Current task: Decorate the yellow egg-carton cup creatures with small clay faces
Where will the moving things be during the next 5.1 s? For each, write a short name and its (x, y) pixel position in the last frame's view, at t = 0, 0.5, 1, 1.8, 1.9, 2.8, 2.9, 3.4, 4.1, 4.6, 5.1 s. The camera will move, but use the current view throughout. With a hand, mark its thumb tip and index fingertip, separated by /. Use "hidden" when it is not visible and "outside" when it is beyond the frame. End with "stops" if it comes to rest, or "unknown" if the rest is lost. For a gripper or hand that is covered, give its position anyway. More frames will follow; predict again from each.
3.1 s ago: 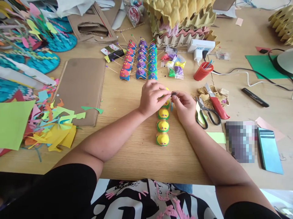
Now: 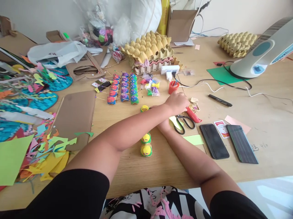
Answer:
yellow and green egg-carton creature strip: (146, 133) (146, 133) (146, 133) (146, 133) (146, 133) (146, 133) (146, 133) (145, 121) stops
left hand: (186, 109)/(183, 108) (173, 104)/(171, 108) (168, 102)/(166, 104) (145, 110)/(148, 109) (144, 109)/(147, 109) (133, 105)/(141, 105) (134, 105)/(141, 106) (135, 104)/(140, 106) (150, 113)/(150, 111) (146, 109)/(147, 109) (149, 113)/(150, 109)

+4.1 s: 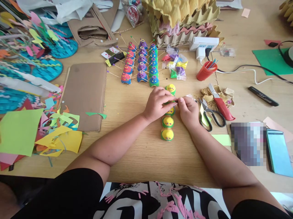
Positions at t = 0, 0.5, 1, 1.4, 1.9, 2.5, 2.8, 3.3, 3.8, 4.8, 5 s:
small piece of black clay: (176, 100) (178, 99) (177, 99) (175, 99) (173, 96) (179, 93) (176, 96) (176, 97) (173, 95) (173, 96) (171, 94)
left hand: (177, 103)/(176, 100) (174, 97)/(172, 97) (177, 103)/(178, 97) (174, 100)/(175, 98) (167, 94)/(168, 89) (171, 99)/(172, 93) (175, 100)/(175, 92) (174, 98)/(174, 97) (172, 95)/(169, 97) (173, 96)/(172, 96) (173, 96)/(170, 97)
right hand: (179, 97)/(179, 108) (173, 102)/(174, 95) (180, 97)/(178, 103) (177, 99)/(173, 102) (177, 95)/(176, 99) (182, 91)/(180, 95) (180, 92)/(178, 102) (181, 94)/(176, 105) (173, 97)/(172, 92) (173, 98)/(172, 92) (169, 101)/(169, 93)

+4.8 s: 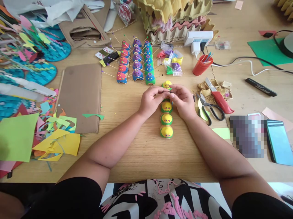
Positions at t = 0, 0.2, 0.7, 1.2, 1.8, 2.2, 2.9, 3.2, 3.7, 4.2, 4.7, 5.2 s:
left hand: (169, 92)/(169, 92) (169, 91)/(167, 94) (167, 89)/(165, 99) (170, 92)/(169, 94) (167, 89)/(166, 94) (164, 86)/(165, 92) stops
right hand: (169, 94)/(168, 87) (166, 97)/(165, 89) (167, 95)/(165, 94) (173, 90)/(171, 94) (167, 95)/(167, 92) (179, 87)/(174, 96) (176, 87)/(173, 89) (180, 86)/(174, 94) (175, 88)/(172, 95) stops

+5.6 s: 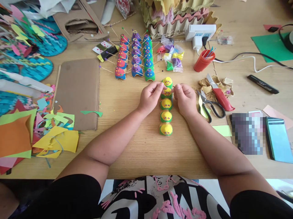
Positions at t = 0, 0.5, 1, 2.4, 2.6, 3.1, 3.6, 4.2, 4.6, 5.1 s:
left hand: (164, 83)/(165, 90) (165, 82)/(165, 89) (167, 85)/(168, 88) (170, 89)/(169, 85) (171, 89)/(169, 86) (167, 87)/(167, 85) (173, 93)/(172, 87) (172, 93)/(172, 91) (171, 92)/(170, 87) (170, 91)/(170, 88)
right hand: (177, 84)/(172, 93) (179, 84)/(173, 93) (180, 82)/(173, 97) (173, 86)/(175, 90) (175, 86)/(176, 92) (179, 83)/(174, 94) (175, 86)/(176, 98) (173, 87)/(172, 98) (171, 88)/(171, 95) (174, 85)/(175, 94)

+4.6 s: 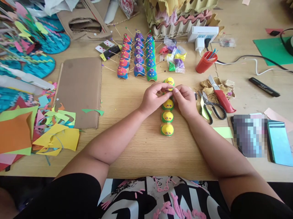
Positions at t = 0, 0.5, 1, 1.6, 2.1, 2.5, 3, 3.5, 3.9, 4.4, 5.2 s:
small piece of black clay: (173, 89) (173, 89) (173, 90) (172, 89) (172, 90) (171, 89) (173, 88) (172, 89) (172, 88) (172, 89) (177, 83)
left hand: (173, 92)/(172, 88) (172, 91)/(172, 88) (171, 88)/(170, 90) (174, 94)/(175, 88) (173, 92)/(172, 91) (171, 90)/(170, 88) (172, 90)/(170, 89) (173, 92)/(172, 89) (173, 91)/(172, 86) (172, 90)/(171, 87) (167, 86)/(168, 83)
right hand: (173, 88)/(173, 96) (177, 86)/(177, 94) (178, 85)/(174, 98) (174, 88)/(171, 97) (173, 88)/(172, 99) (184, 80)/(181, 84) (176, 85)/(174, 88) (171, 90)/(170, 93) (175, 87)/(175, 91) (174, 88)/(175, 92) (182, 81)/(177, 90)

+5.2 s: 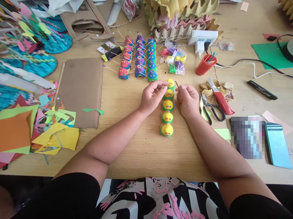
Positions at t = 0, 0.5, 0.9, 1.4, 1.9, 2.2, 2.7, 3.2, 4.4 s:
small piece of black clay: (177, 84) (172, 86) (172, 86) (172, 88) (171, 89) (171, 88) (172, 88) (171, 88) (173, 89)
left hand: (168, 87)/(168, 84) (168, 87)/(168, 85) (170, 86)/(169, 89) (169, 86)/(169, 88) (168, 85)/(166, 92) (169, 86)/(167, 87) (169, 85)/(167, 89) (168, 85)/(166, 87) (172, 90)/(169, 89)
right hand: (182, 83)/(177, 91) (178, 84)/(177, 88) (177, 86)/(175, 87) (173, 88)/(173, 89) (176, 86)/(175, 93) (174, 87)/(175, 91) (179, 84)/(176, 93) stops

